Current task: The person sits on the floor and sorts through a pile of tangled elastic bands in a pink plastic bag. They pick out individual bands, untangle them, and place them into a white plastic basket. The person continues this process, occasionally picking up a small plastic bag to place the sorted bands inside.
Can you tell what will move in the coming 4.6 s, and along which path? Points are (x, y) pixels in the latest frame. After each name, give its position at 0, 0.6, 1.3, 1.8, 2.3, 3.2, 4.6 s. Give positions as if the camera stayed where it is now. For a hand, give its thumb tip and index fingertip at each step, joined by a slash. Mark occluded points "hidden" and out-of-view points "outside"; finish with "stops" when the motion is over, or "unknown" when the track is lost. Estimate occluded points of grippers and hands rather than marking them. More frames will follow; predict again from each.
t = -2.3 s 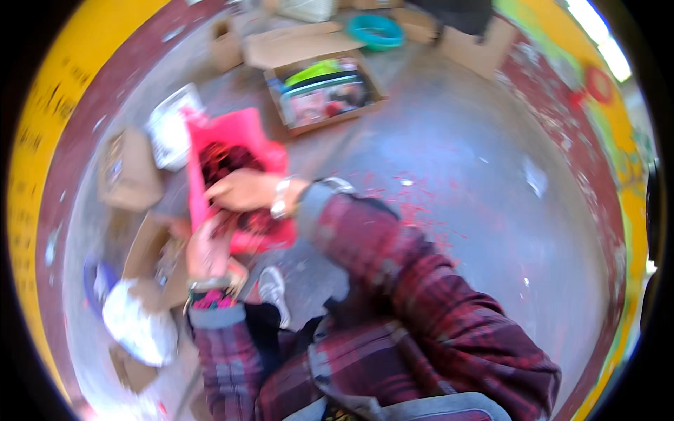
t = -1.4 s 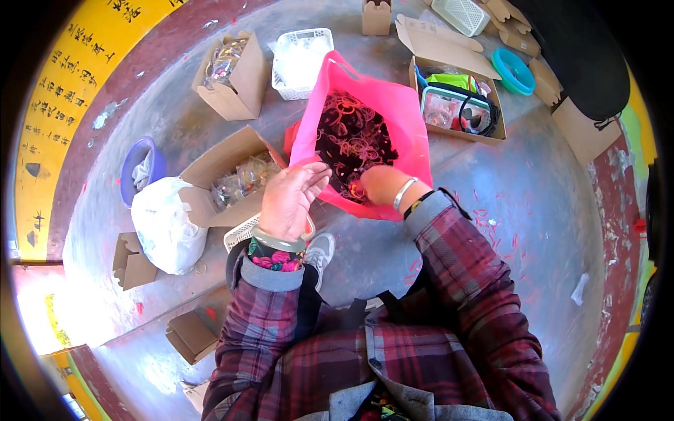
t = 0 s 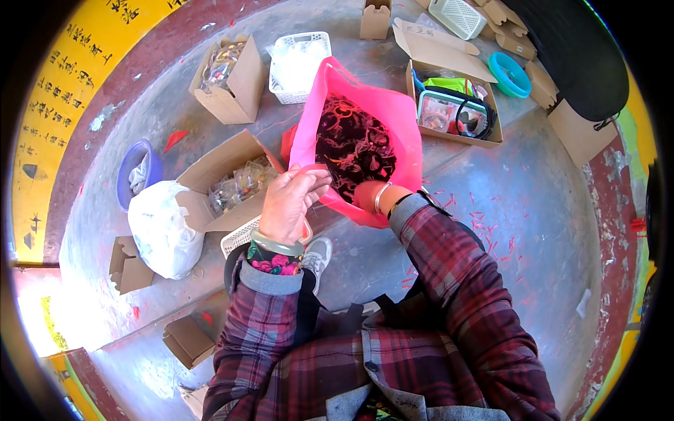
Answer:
right hand: (367, 206)/(362, 203) (340, 197)/(328, 189) (375, 175)/(373, 170) (354, 183)/(350, 174) (369, 162)/(359, 155) (358, 156)/(348, 149) (377, 176)/(370, 176)

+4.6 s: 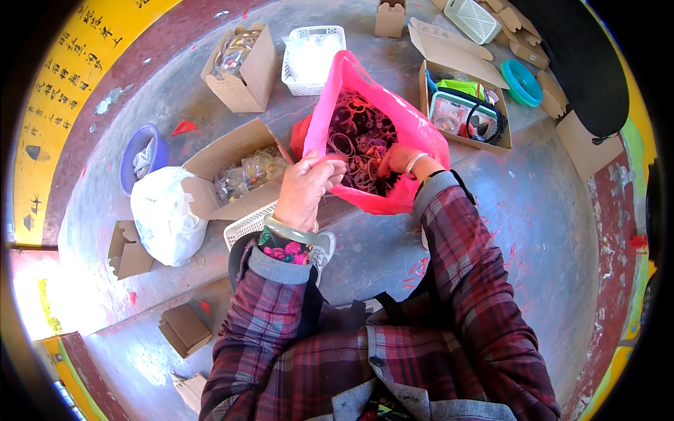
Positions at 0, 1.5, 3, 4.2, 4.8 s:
yellow elastic band with charm: hidden hidden (383, 146) (370, 152) (385, 125)
left hand: (329, 163)/(334, 158) (338, 164)/(347, 163) (342, 160)/(352, 158) (333, 153)/(348, 149) (342, 157)/(354, 154)
right hand: (388, 173)/(380, 172) (375, 147)/(368, 142) (391, 141)/(390, 144) (369, 148)/(366, 142) (382, 130)/(379, 123)

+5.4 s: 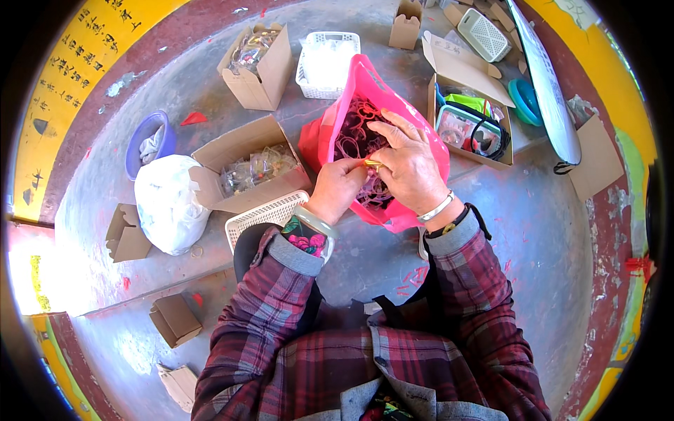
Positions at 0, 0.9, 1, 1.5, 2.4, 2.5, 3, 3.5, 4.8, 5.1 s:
yellow elastic band with charm: (373, 164) (385, 166) (384, 166) (383, 168) (379, 164) (381, 167) (382, 165) (382, 164) (386, 155) (390, 159)
left hand: (365, 170)/(369, 168) (384, 181)/(389, 180) (384, 181)/(390, 180) (387, 182)/(391, 179) (382, 175)/(392, 169) (384, 176)/(394, 170) (383, 178)/(392, 168) (382, 176)/(388, 159) (381, 177)/(389, 174) (382, 171)/(392, 172)
right hand: (384, 164)/(380, 159) (386, 171)/(386, 166) (386, 172)/(386, 167) (388, 174)/(388, 170) (397, 175)/(383, 159) (397, 175)/(383, 162) (398, 184)/(386, 167) (393, 187)/(392, 173) (392, 168)/(385, 157) (397, 175)/(387, 161)

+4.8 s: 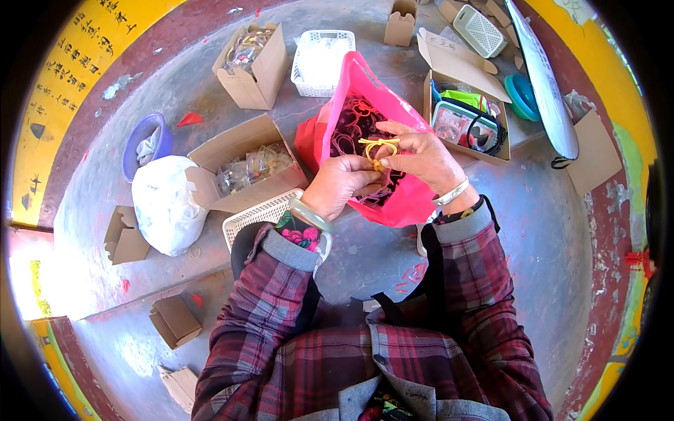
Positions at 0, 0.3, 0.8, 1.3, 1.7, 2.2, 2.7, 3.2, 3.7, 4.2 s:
yellow elastic band with charm: (380, 152) (385, 155) (390, 158) (386, 160) (391, 173) (404, 130) (341, 150) (348, 149) (350, 150) (361, 160)
small clear plastic bag: hidden hidden (375, 183) (376, 184) (377, 192) (375, 133) (307, 137) (311, 139) (315, 137) (327, 138)
left hand: (377, 173)/(384, 170) (377, 167)/(387, 169) (375, 162)/(388, 164) (374, 162)/(386, 161) (379, 172)/(387, 169) (354, 143)/(357, 135) (315, 125)/(336, 116) (316, 127)/(334, 115) (319, 125)/(339, 112) (339, 129)/(362, 125)
right hand: (387, 164)/(380, 154) (392, 171)/(382, 157) (393, 173)/(383, 162) (396, 176)/(385, 162) (396, 188)/(391, 179) (410, 133)/(403, 129) (368, 155)/(360, 151) (371, 154)/(371, 146) (368, 157)/(367, 158) (368, 157)/(372, 121)

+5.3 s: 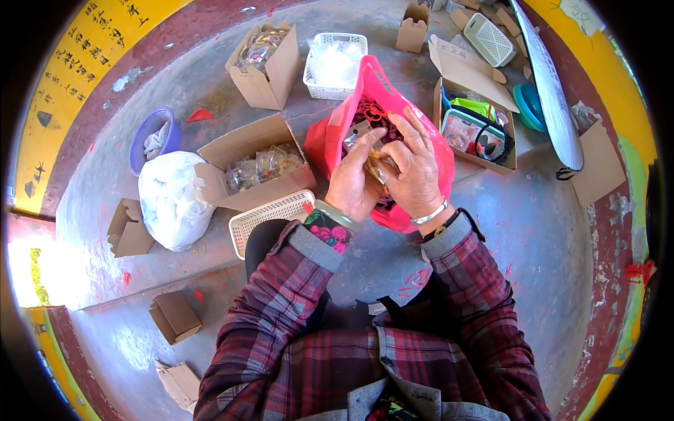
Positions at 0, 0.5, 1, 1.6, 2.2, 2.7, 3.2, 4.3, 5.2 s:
yellow elastic band with charm: (377, 166) (364, 165) (369, 167) (376, 173) (367, 152) (377, 154) (373, 153) (372, 152) (381, 156)
small clear plastic bag: (359, 141) (360, 156) (360, 142) (357, 146) (340, 139) (351, 143) (348, 143) (349, 144) (363, 147)
left hand: (361, 135)/(387, 131) (346, 127)/(368, 122) (356, 132)/(380, 127) (363, 139)/(383, 138) (340, 129)/(360, 118) (354, 134)/(379, 128) (349, 133)/(374, 127) (346, 133)/(373, 125) (361, 138)/(384, 129)
right hand: (381, 159)/(388, 154) (375, 168)/(373, 158) (382, 161)/(374, 153) (380, 160)/(379, 149) (386, 163)/(383, 159) (384, 161)/(384, 162) (393, 151)/(391, 148) (393, 152)/(388, 146) (395, 153)/(391, 157)

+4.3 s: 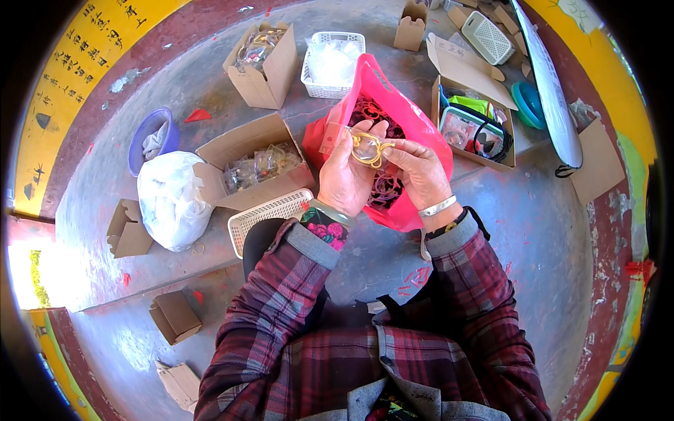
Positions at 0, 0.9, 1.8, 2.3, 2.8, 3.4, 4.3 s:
yellow elastic band with charm: (369, 149) (378, 153) (405, 179) (408, 182) (406, 181) (394, 169) (393, 155)
small clear plastic bag: (345, 142) (360, 145) (401, 184) (408, 184) (402, 183) (394, 160) (386, 148)
left hand: (343, 130)/(370, 123) (358, 136)/(381, 127) (409, 188)/(413, 184) (409, 192)/(411, 188) (407, 186)/(409, 181) (389, 159)/(397, 157) (377, 149)/(386, 149)
right hand: (390, 149)/(385, 144) (392, 150)/(388, 154) (408, 177)/(410, 174) (402, 180)/(405, 169) (417, 178)/(413, 171) (413, 153)/(410, 151) (399, 153)/(398, 149)

